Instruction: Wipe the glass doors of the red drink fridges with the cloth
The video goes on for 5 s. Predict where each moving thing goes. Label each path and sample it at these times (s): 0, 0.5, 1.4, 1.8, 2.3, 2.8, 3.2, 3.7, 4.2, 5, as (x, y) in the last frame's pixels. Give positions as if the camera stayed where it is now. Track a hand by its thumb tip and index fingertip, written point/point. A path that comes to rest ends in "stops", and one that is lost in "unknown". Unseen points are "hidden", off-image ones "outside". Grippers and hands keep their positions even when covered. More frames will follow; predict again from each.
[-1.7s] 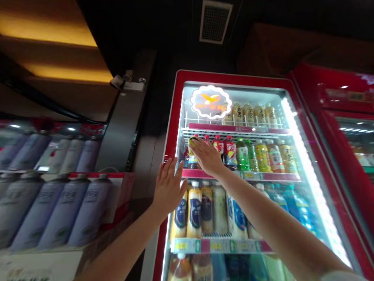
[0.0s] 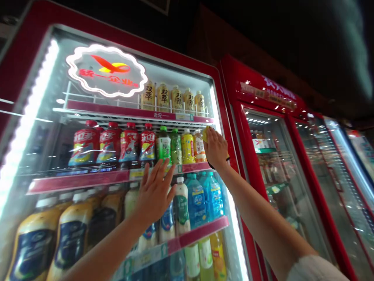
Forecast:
yellow cleaning cloth with black edging: (212, 141) (232, 144) (227, 127) (227, 131) (228, 132) (215, 130) (185, 130) (161, 128) (144, 126) (124, 133)
left hand: (173, 184)/(177, 165) (201, 178)/(205, 162) (200, 161)/(203, 146) (193, 159)/(196, 147) (179, 158)/(183, 144) (165, 152)/(168, 138) (148, 152)/(151, 137) (107, 160)/(112, 141) (68, 166)/(74, 144) (6, 186)/(19, 160)
right hand: (206, 141)/(205, 128) (227, 145)/(223, 133) (223, 126)/(219, 115) (225, 132)/(219, 123) (220, 132)/(217, 122) (207, 132)/(203, 121) (176, 133)/(170, 119) (147, 130)/(140, 115) (124, 123)/(118, 108) (107, 135)/(98, 121)

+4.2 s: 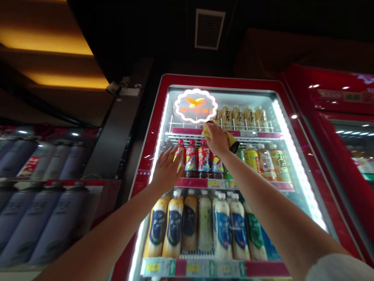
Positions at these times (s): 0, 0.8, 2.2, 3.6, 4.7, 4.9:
yellow cleaning cloth with black edging: (219, 138) (208, 144) (178, 151) (214, 151) (267, 141) (288, 136)
left hand: (181, 165)/(184, 151) (159, 173)/(161, 159) (142, 189)/(145, 172) (184, 181)/(185, 163) (239, 166)/(241, 151) (250, 165)/(250, 151)
right hand: (206, 136)/(202, 125) (197, 145)/(193, 135) (163, 149)/(161, 137) (204, 149)/(202, 136) (258, 140)/(253, 128) (279, 132)/(276, 121)

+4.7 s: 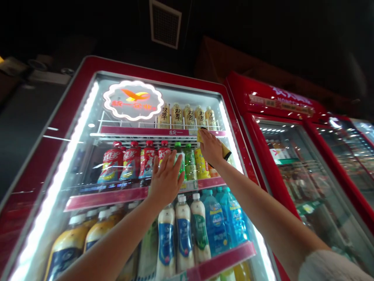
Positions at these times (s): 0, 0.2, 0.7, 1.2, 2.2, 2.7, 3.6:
yellow cleaning cloth with black edging: (212, 144) (229, 137) (241, 135) (243, 134) (241, 147) (231, 152) (248, 150)
left hand: (182, 172)/(184, 156) (194, 170)/(194, 155) (222, 168)/(220, 154) (230, 168)/(227, 155) (220, 184)/(220, 165) (209, 199)/(207, 176) (238, 191)/(239, 172)
right hand: (203, 142)/(199, 130) (222, 134)/(220, 124) (236, 133)/(230, 124) (237, 133)/(234, 123) (231, 147)/(226, 135) (222, 153)/(215, 140) (243, 155)/(233, 143)

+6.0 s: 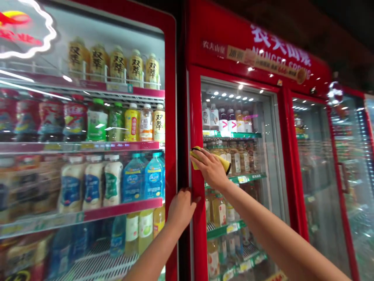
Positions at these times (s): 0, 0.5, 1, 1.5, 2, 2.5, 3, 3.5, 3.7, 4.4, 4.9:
yellow cleaning cloth with black edging: (209, 160) (201, 105) (207, 104) (216, 100) (226, 104) (242, 110) (255, 115) (265, 116) (253, 117) (272, 109) (275, 110)
left hand: (195, 198)/(193, 197) (198, 157)/(200, 141) (195, 147)/(198, 130) (204, 130)/(204, 113) (208, 128)/(207, 113) (218, 128)/(217, 115) (228, 132)/(227, 119) (237, 129)/(235, 118) (240, 129)/(240, 117) (257, 131)/(258, 119) (264, 128)/(263, 117)
right hand: (200, 165)/(189, 156) (192, 108)/(187, 97) (197, 104)/(196, 93) (208, 102)/(206, 90) (218, 105)/(217, 93) (233, 109)/(233, 98) (245, 113)/(247, 102) (255, 113)/(256, 103) (249, 116)/(246, 106) (266, 107)/(265, 98) (272, 108)/(269, 98)

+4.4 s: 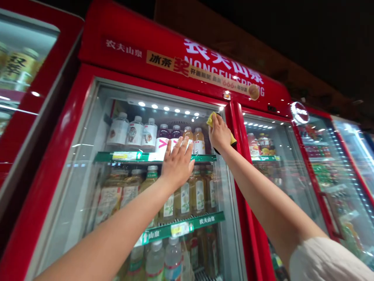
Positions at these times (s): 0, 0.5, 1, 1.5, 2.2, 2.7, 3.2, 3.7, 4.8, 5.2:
yellow cleaning cloth with black edging: (219, 130) (225, 131) (237, 137) (239, 143) (223, 131) (219, 132) (206, 135) (195, 138) (134, 143) (124, 142)
left hand: (193, 160)/(193, 143) (206, 155)/(205, 140) (215, 155)/(214, 140) (214, 159)/(212, 145) (202, 160)/(202, 145) (182, 160)/(182, 145) (161, 166)/(163, 149) (133, 171)/(139, 153) (67, 194)/(81, 170) (50, 203)/(64, 174)
right hand: (210, 127)/(210, 116) (220, 128)/(217, 117) (230, 134)/(222, 127) (229, 140)/(223, 131) (213, 126)/(214, 117) (208, 131)/(206, 123) (195, 137)/(193, 123) (184, 140)/(180, 127) (120, 147)/(109, 131) (109, 146)/(96, 132)

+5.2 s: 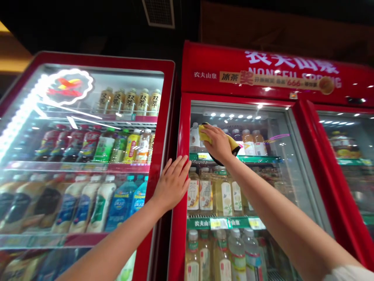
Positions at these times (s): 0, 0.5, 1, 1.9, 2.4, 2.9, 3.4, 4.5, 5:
yellow cleaning cloth with black edging: (217, 140) (204, 142) (197, 134) (209, 155) (227, 148) (245, 145) (257, 143) (303, 151) (333, 157)
left hand: (188, 178)/(193, 161) (184, 189)/(187, 172) (181, 190)/(186, 175) (185, 173)/(187, 156) (200, 173)/(202, 156) (218, 171)/(221, 156) (236, 168)/(240, 154) (278, 172)/(282, 157) (296, 175)/(294, 160)
right hand: (207, 143)/(199, 133) (196, 148)/(184, 135) (187, 141)/(175, 133) (201, 159)/(191, 151) (218, 152)/(212, 139) (237, 149)/(233, 136) (247, 145)/(245, 132) (296, 150)/(286, 136) (323, 161)/(307, 150)

